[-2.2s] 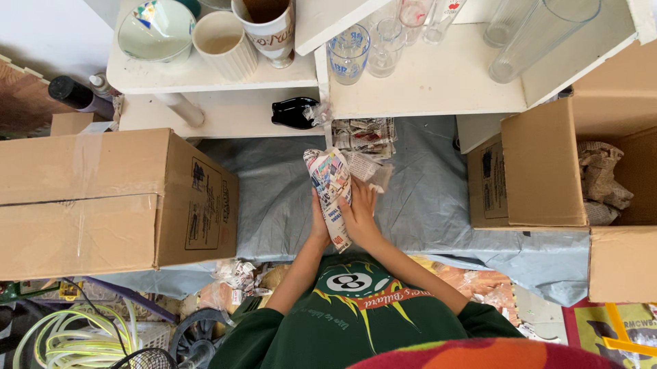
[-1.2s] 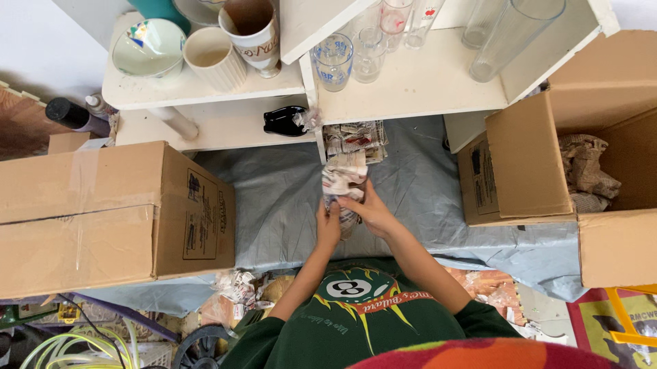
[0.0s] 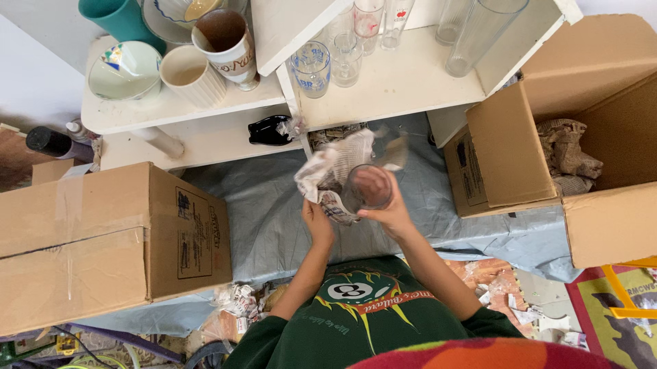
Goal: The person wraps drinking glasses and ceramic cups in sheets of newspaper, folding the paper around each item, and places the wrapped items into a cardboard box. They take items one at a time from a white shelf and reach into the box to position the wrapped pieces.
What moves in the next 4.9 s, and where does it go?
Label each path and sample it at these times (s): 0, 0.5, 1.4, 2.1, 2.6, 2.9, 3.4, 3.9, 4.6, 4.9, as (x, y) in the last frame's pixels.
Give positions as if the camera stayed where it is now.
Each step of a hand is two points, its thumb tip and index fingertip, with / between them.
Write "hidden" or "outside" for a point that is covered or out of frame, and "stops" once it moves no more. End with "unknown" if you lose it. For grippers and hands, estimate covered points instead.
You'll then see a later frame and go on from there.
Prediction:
tall ribbed clear glass: (366, 190) (448, 71) (433, 43) (436, 26) (428, 35) (417, 43) (408, 53) (411, 55) (397, 58) (398, 56)
newspaper sheet with blue headline: (328, 176) (310, 192) (309, 206) (305, 209) (311, 214) (339, 206) stops
slim glass with red logo: (396, 21) (396, 21) (396, 21) (396, 21) (396, 21) (396, 21) (383, 14) hidden hidden hidden
left hand: (312, 197)/(318, 188) (285, 210)/(292, 200) (279, 220)/(285, 211) (275, 221)/(283, 215) (291, 214)/(270, 200) (367, 129)/(374, 108) (373, 39)/(378, 32) (372, 53)/(375, 38) (296, 64)/(298, 39) (269, 57)/(269, 33)
right hand: (360, 215)/(370, 169) (434, 79)/(484, 36) (404, 80)/(437, 58) (408, 55)/(447, 32) (402, 74)/(432, 44) (394, 83)/(424, 56) (384, 92)/(413, 65) (383, 93)/(409, 67) (376, 96)/(406, 70) (375, 95)/(407, 68)

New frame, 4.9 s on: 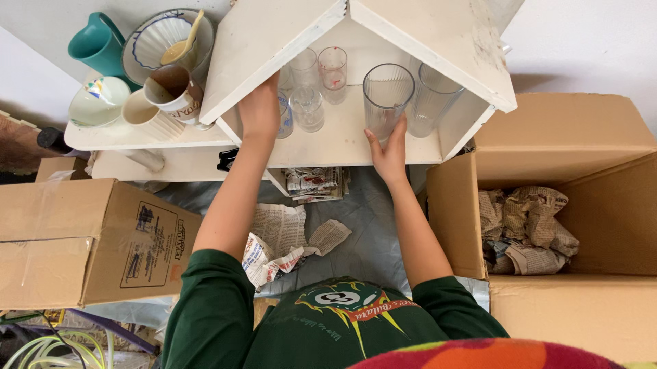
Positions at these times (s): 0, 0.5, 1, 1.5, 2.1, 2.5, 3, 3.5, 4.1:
tall ribbed clear glass: (387, 100) (385, 100) (385, 90) (394, 59) (398, 56) (399, 54) (400, 56) (392, 85) (392, 85)
left hand: (267, 86)/(270, 64) (269, 70)/(268, 66) (275, 69)/(274, 62) (323, 143)/(317, 102) (335, 178)/(332, 145) (331, 195)/(330, 169) (316, 218)/(314, 197) (291, 244)/(290, 230) (255, 251)/(220, 256)
right hand: (367, 132)/(402, 110) (367, 132)/(400, 110) (368, 121)/(399, 98) (378, 93)/(412, 74) (380, 86)/(418, 66) (380, 85)/(414, 67) (383, 88)/(417, 68) (386, 155)/(408, 133) (341, 236)/(362, 229)

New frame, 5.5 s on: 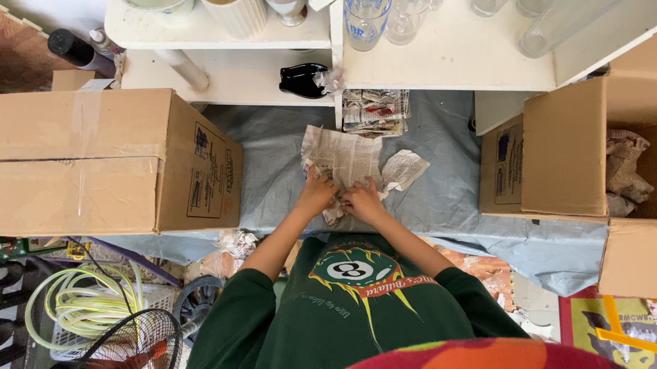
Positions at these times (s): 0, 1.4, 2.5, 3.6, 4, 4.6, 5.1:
newspaper sheet with blue headline: (347, 166) (343, 186) (331, 186) (320, 185) (325, 177) stops
left hand: (330, 206)/(335, 191) (324, 214)/(319, 205) (302, 178)/(310, 172) (285, 205)/(282, 176) (309, 204)/(305, 206) (323, 191)/(326, 169) (320, 187)/(283, 180)
right hand: (345, 209)/(345, 201) (395, 203)/(410, 191) (336, 210)/(327, 185) (351, 203)/(342, 198) (361, 182)/(363, 185) (340, 184)/(329, 168) (338, 182)/(346, 156)

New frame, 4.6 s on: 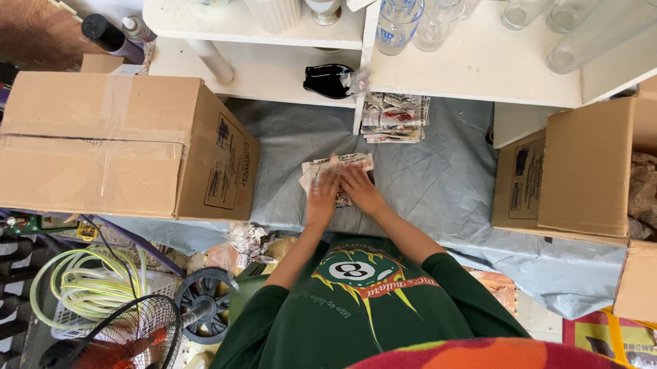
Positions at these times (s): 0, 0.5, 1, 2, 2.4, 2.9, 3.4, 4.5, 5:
newspaper sheet with blue headline: (338, 176) (336, 179) (341, 203) (377, 182) (392, 150) (383, 129) (377, 131) hidden hidden
left hand: (331, 192)/(337, 171) (329, 188)/(293, 178) (322, 202)/(314, 180) (362, 185)/(366, 189) (370, 159)/(368, 150) (368, 144)/(369, 135) (365, 153)/(364, 142) (564, 174)/(571, 169) (494, 155)/(488, 148)
right hand: (349, 187)/(339, 171) (347, 185)/(357, 159) (357, 198)/(358, 195) (381, 195)/(378, 190) (399, 166)/(411, 158) (371, 97)/(376, 83) (383, 110)/(396, 93) outside (578, 198)/(570, 207)

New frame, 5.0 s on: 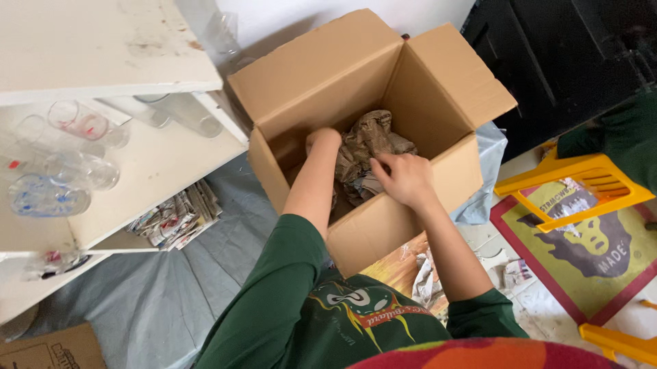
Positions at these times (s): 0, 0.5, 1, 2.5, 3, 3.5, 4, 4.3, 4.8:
newspaper sheet with red masthead: hidden hidden (350, 117) (273, 232) (263, 233) (268, 226) (267, 237) (246, 239) (236, 260)
left hand: (338, 149)/(332, 146) (341, 161)/(337, 160) (354, 112)/(354, 120) (258, 231)/(266, 220) (232, 234)/(241, 229) (252, 233)/(242, 224) (238, 231)/(246, 224) (205, 241)/(214, 237) (186, 269)/(195, 254)
right hand: (374, 162)/(381, 168) (364, 168)/(374, 174) (377, 151)/(383, 151) (282, 210)/(282, 216) (248, 257)/(246, 244) (260, 252)/(254, 226) (265, 259)/(263, 233) (260, 259)/(260, 249) (234, 158)/(231, 143)

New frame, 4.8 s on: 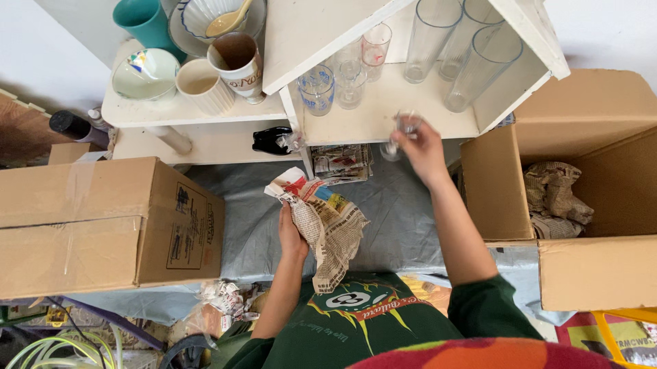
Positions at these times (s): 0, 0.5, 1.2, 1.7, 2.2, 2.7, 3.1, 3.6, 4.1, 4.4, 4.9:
newspaper sheet with red masthead: (324, 220) (315, 218) (317, 221) (318, 222) (330, 219) (353, 220) (360, 221) (359, 228) (355, 232) (356, 219) (356, 214)
small clear stemmed glass: (400, 136) (380, 84) (373, 86) stops
left hand: (284, 204)/(293, 195) (276, 210)/(285, 201) (279, 213)/(289, 203) (281, 215)/(291, 206) (294, 206)/(307, 198) (345, 235)/(317, 214) (346, 228)/(339, 223) (324, 225)/(319, 208) (318, 275)/(330, 249) (334, 260)/(329, 237) (326, 231)/(317, 225)
right hand: (394, 136)/(398, 123) (374, 85)/(381, 69) (367, 90)/(377, 77) (368, 87)/(377, 77) (380, 134)/(386, 122) (370, 218)/(370, 217) (390, 220)/(390, 219) (396, 225)/(404, 210) (398, 263)/(384, 248) (395, 227)/(398, 229) (389, 204)/(392, 206)

